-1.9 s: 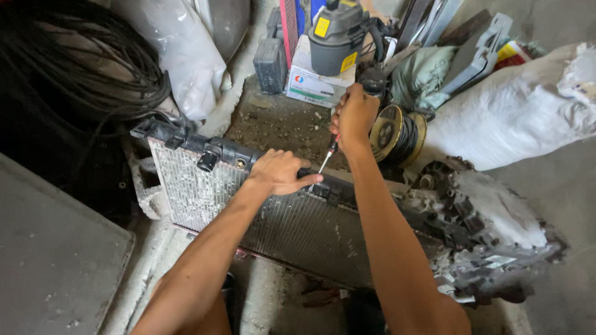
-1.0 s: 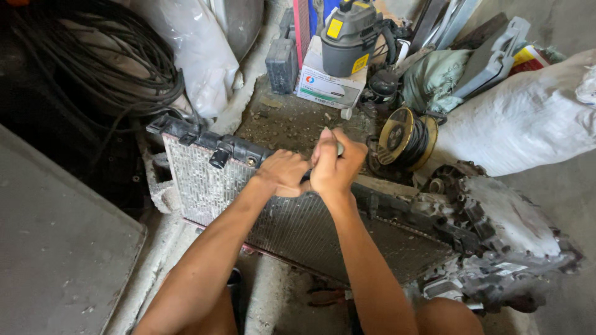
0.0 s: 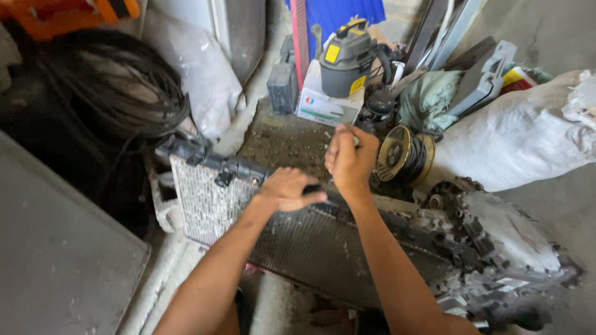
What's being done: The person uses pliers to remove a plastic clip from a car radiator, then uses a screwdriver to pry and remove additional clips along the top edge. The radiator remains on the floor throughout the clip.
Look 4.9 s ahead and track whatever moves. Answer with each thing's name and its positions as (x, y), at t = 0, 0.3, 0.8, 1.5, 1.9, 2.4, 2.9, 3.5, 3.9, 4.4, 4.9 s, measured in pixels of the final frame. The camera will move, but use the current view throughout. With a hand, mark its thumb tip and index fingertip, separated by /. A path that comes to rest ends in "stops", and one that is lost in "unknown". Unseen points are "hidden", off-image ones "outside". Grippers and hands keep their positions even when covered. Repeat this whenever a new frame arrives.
black-handled screwdriver: (343, 169) (345, 183) (332, 181) (319, 177) (329, 164) (351, 180) (346, 170) (346, 174) (350, 169) (353, 175) (355, 174)
left hand: (327, 201)/(317, 185) (322, 201)/(314, 185) (318, 205)/(311, 184) (311, 198)/(303, 184) (325, 191)/(312, 184) (319, 203)/(314, 184) (317, 210)/(310, 184) (315, 215)/(309, 181) (308, 215)/(307, 181) (302, 214)/(308, 181) (299, 213)/(309, 182)
right hand: (341, 129)/(336, 145) (350, 144)/(343, 166) (337, 147)/(330, 170) (322, 146)/(315, 160) (340, 115)/(336, 131) (371, 136)/(362, 160) (360, 116)/(355, 135) (355, 124)/(350, 143) (364, 118)/(359, 136) (367, 127)/(360, 148) (376, 121)/(370, 141)

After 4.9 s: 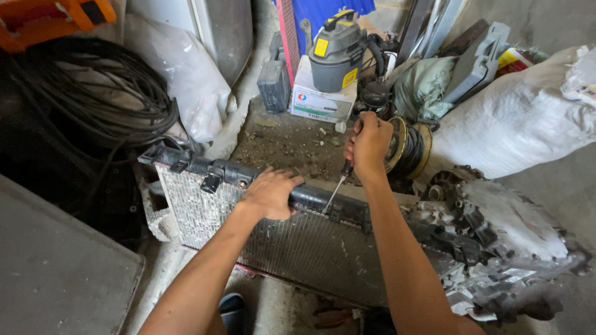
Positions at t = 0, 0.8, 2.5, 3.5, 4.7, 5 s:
red and black screwdriver with metal cap: hidden hidden hidden (244, 315) (282, 178) (293, 189)
left hand: (293, 211)/(301, 179) (304, 231)/(299, 223) outside (260, 325)/(248, 320) (303, 155)/(294, 172) (314, 172)/(302, 191)

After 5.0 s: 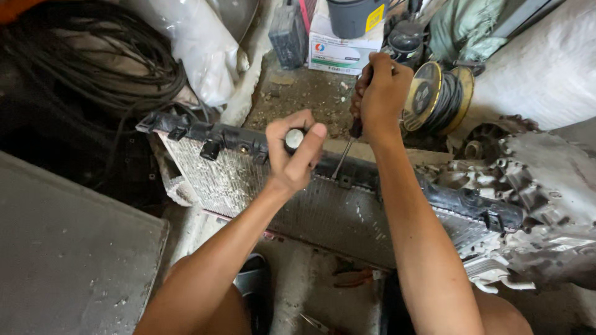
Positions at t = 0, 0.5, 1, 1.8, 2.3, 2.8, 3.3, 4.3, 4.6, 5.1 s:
black-handled screwdriver: (356, 128) (353, 129) (350, 130) (352, 128) (352, 128) (342, 146) (330, 161) (334, 138) (328, 154) (320, 152)
red and black screwdriver with metal cap: (295, 149) (298, 169) (302, 128) (320, 116) (290, 116) (257, 158) stops
left hand: (318, 128)/(306, 150) (322, 157)/(304, 167) (324, 110)/(312, 130) (341, 81)/(346, 86) (325, 100)/(318, 108) (322, 157)/(305, 147) (320, 157)/(299, 145) (321, 160)/(301, 151) (321, 161)/(305, 151) (321, 166)/(301, 149)
right hand: (376, 51)/(369, 81) (371, 55)/(365, 83) (363, 55)/(358, 82) (368, 54)/(364, 81) (367, 51)/(360, 79) (387, 73)/(367, 117) (343, 126)/(333, 154) (352, 85)/(343, 119) (342, 115)/(332, 147) (337, 99)/(330, 132)

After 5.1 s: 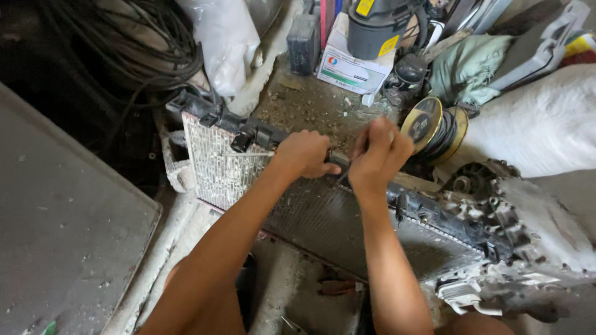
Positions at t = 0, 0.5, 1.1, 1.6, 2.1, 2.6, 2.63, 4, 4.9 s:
black-handled screwdriver: (356, 162) (368, 138) (367, 165) (349, 181) (371, 165) (373, 148) (372, 148) (361, 174) (374, 171)
left hand: (337, 174)/(318, 155) (339, 174)/(322, 154) (331, 180)/(321, 159) (332, 182)/(323, 160) (342, 188)/(325, 160) stops
right hand: (386, 118)/(366, 146) (401, 80)/(383, 106) (405, 126)/(379, 153) (362, 160)/(355, 170) (419, 121)/(395, 145) (416, 87)/(398, 115) (415, 86)/(397, 114) (384, 139)/(357, 164) (407, 139)/(380, 163)

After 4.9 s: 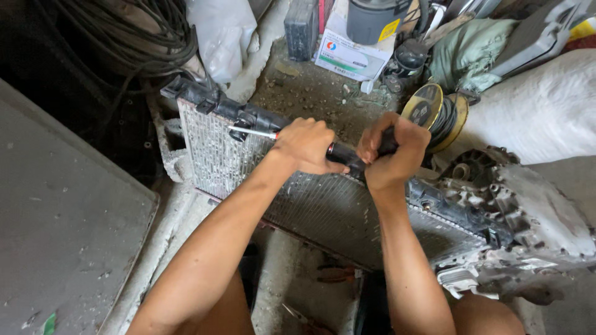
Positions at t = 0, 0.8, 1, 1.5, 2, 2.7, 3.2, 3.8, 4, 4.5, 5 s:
black-handled screwdriver: (374, 154) (367, 158) (377, 148) (374, 134) (374, 141) (353, 158) (376, 141) (375, 130) (371, 138) (354, 152) (367, 137)
right hand: (410, 120)/(380, 146) (406, 128)/(376, 149) (419, 113)/(390, 134) (430, 76)/(401, 104) (423, 86)/(391, 117) (371, 134)/(351, 156) (432, 89)/(395, 120) (423, 64)/(396, 95) (414, 72)/(391, 103) (369, 115)/(351, 145) (408, 79)/(384, 107)

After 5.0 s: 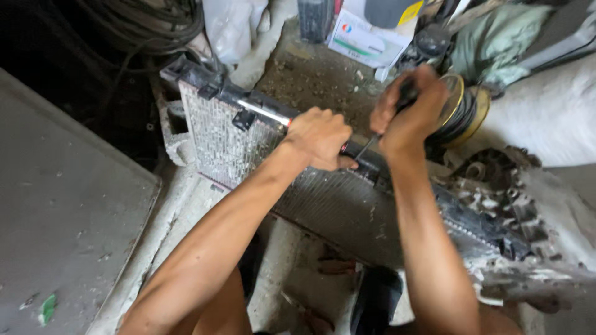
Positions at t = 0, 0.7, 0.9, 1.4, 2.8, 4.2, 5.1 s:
black-handled screwdriver: (381, 130) (385, 122) (386, 119) (407, 123) (386, 118) (390, 146) (391, 124)
right hand: (433, 68)/(403, 99) (440, 49)/(412, 86) (440, 44)/(414, 81) (477, 46)/(446, 85) (442, 57)/(414, 87) (450, 100)/(415, 128) (449, 53)/(426, 84)

